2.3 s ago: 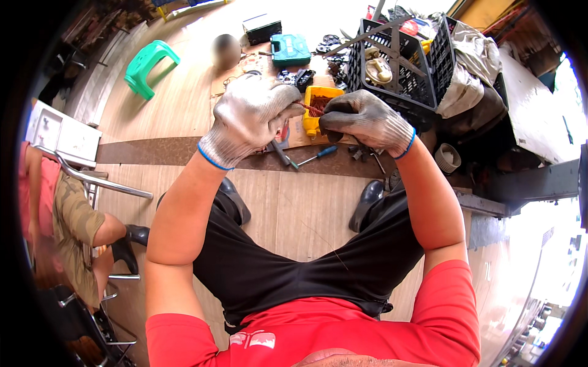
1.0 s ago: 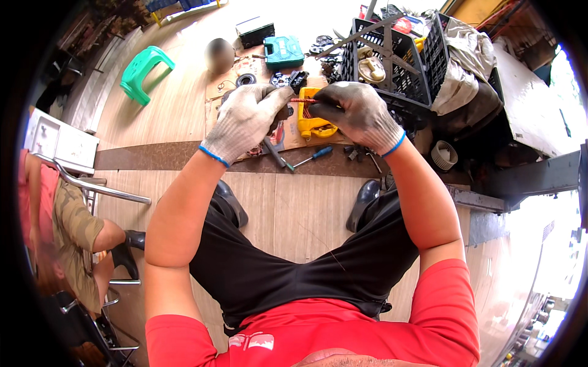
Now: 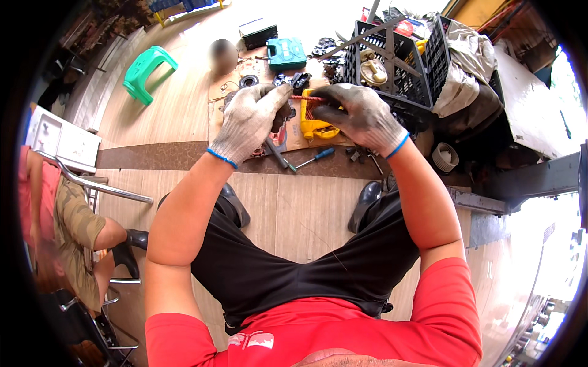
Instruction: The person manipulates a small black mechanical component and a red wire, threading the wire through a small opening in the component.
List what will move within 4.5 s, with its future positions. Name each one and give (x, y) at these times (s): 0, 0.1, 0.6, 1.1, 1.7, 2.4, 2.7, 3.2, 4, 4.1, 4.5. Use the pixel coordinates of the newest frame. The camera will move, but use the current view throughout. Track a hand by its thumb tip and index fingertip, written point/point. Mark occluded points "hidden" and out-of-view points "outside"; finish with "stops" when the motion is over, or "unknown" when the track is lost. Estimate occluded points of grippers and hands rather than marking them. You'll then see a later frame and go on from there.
twisted red copper wire: (304, 98) (306, 92) (303, 100) (309, 104) (303, 93) (309, 104) (310, 94) (311, 102) (305, 108) (306, 109) (304, 113)
left hand: (287, 88)/(286, 104) (285, 82)/(283, 101) (287, 88)/(287, 107) (289, 100)/(286, 95) (284, 84)/(289, 99) (291, 101)/(285, 96) (284, 96)/(278, 93) (288, 99)/(285, 94) (280, 101)/(279, 99) (279, 102)/(277, 99) (284, 104)/(284, 102)
right hand: (315, 117)/(319, 95) (322, 113)/(323, 86) (317, 112)/(325, 101) (322, 113)/(326, 106) (319, 98)/(332, 92) (323, 107)/(324, 104) (342, 90)/(338, 82) (324, 114)/(336, 108) (318, 120)/(321, 104) (322, 117)/(321, 96) (315, 121)/(323, 112)

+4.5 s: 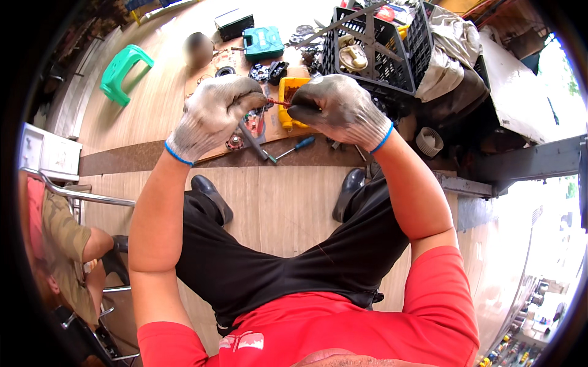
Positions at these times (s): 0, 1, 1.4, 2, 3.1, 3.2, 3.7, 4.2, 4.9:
twisted red copper wire: (279, 103) (278, 94) (270, 97) (278, 102) (277, 92) (278, 92) (279, 91) (279, 89) (280, 84)
left hand: (257, 95)/(257, 93) (257, 89)/(256, 82) (247, 94)/(243, 86) (261, 96)/(258, 87) (252, 85)/(249, 85) (254, 87)/(249, 87) (259, 87)/(251, 86) (259, 84)/(251, 86) (257, 83)/(250, 81)
right hand: (291, 111)/(299, 101) (291, 105)/(297, 94) (328, 80)/(325, 70) (295, 116)/(287, 112) (297, 101)/(291, 95) (295, 100)/(288, 95) (294, 98)/(288, 95) (293, 91)/(287, 91) (297, 87)/(285, 83)

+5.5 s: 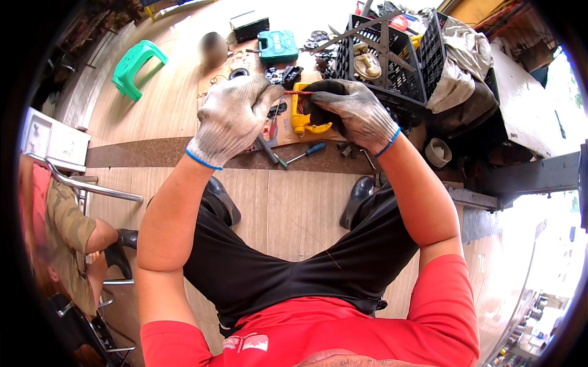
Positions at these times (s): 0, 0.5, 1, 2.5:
twisted red copper wire: (298, 93) (298, 93) (297, 94) (285, 89)
left hand: (279, 91)/(269, 85) (278, 90)/(269, 86) (278, 91)/(269, 85) (258, 72)/(269, 84)
right hand: (313, 95)/(303, 91) (313, 97)/(304, 92) (313, 96)/(304, 93) (304, 102)/(312, 101)

